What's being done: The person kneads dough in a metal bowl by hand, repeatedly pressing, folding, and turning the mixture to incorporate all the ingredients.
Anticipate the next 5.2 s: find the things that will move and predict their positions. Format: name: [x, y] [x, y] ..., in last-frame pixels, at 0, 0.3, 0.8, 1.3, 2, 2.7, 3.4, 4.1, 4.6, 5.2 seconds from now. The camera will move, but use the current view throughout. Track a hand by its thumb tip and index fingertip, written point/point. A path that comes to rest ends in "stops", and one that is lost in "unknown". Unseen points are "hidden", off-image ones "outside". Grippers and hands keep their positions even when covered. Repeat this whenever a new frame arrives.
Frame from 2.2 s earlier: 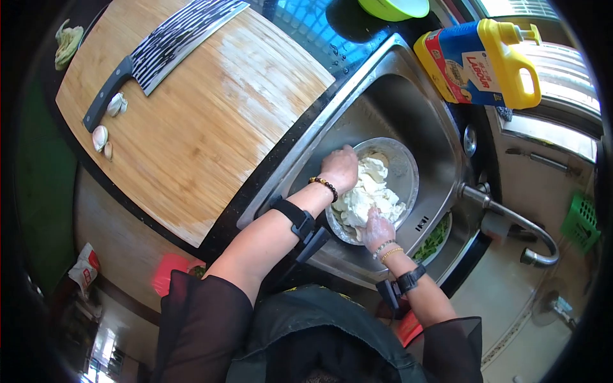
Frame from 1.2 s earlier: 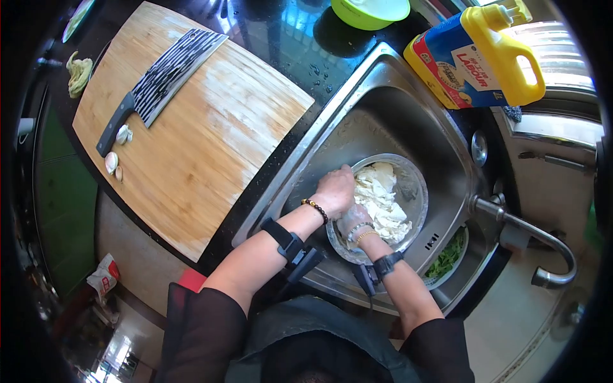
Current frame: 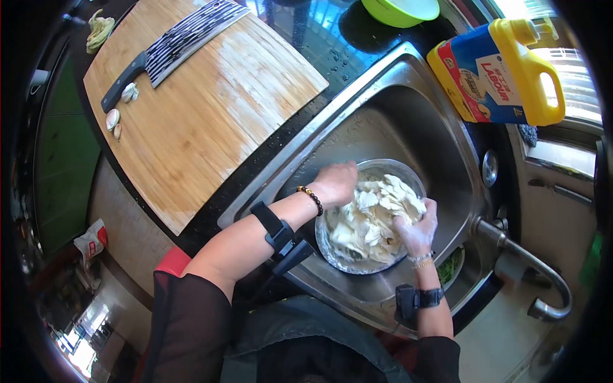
white dough: [372, 219] [372, 224] [360, 225] [369, 215] [370, 208] [372, 208] [390, 212] [383, 219] [385, 207] [382, 208]
metal mixing bowl: [371, 217] [375, 211] [371, 210] [379, 211] [379, 209] [380, 212] [382, 211] [377, 208] stops
left hand: [342, 187]/[344, 174] [341, 185]/[343, 170] [347, 184]/[345, 169] [345, 186]/[345, 171] [344, 186]/[344, 172] [349, 187]/[345, 171] [346, 186]/[347, 174] [344, 187]/[345, 174] [345, 186]/[345, 172] [354, 190]/[347, 171]
right hand: [398, 216]/[417, 204] [392, 249]/[409, 240] [366, 255]/[374, 237] [364, 234]/[369, 224] [365, 211]/[368, 207] [356, 205]/[361, 196] [379, 242]/[380, 222] [373, 252]/[379, 247] [343, 228]/[348, 224] [346, 193]/[337, 191]

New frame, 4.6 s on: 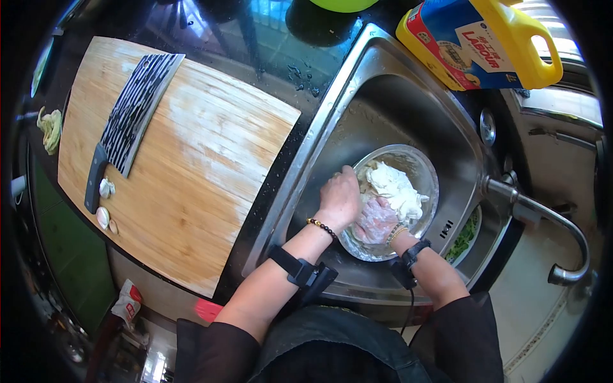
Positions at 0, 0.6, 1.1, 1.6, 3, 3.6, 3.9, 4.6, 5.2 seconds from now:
white dough: [393, 195] [390, 194] [377, 205] [383, 198] [374, 216] [375, 237] [375, 232] [386, 208] [390, 200]
metal mixing bowl: [387, 202] [388, 202] [386, 208] [387, 206] [383, 212] [382, 215] [381, 214] [383, 206] [386, 199]
right hand: [359, 228]/[362, 222] [351, 190]/[342, 191] [400, 207]/[410, 216] [364, 220]/[376, 219] [378, 193]/[382, 174] [387, 243]/[397, 235] [379, 249]/[386, 250] [360, 222]/[366, 220] [356, 201]/[360, 197]

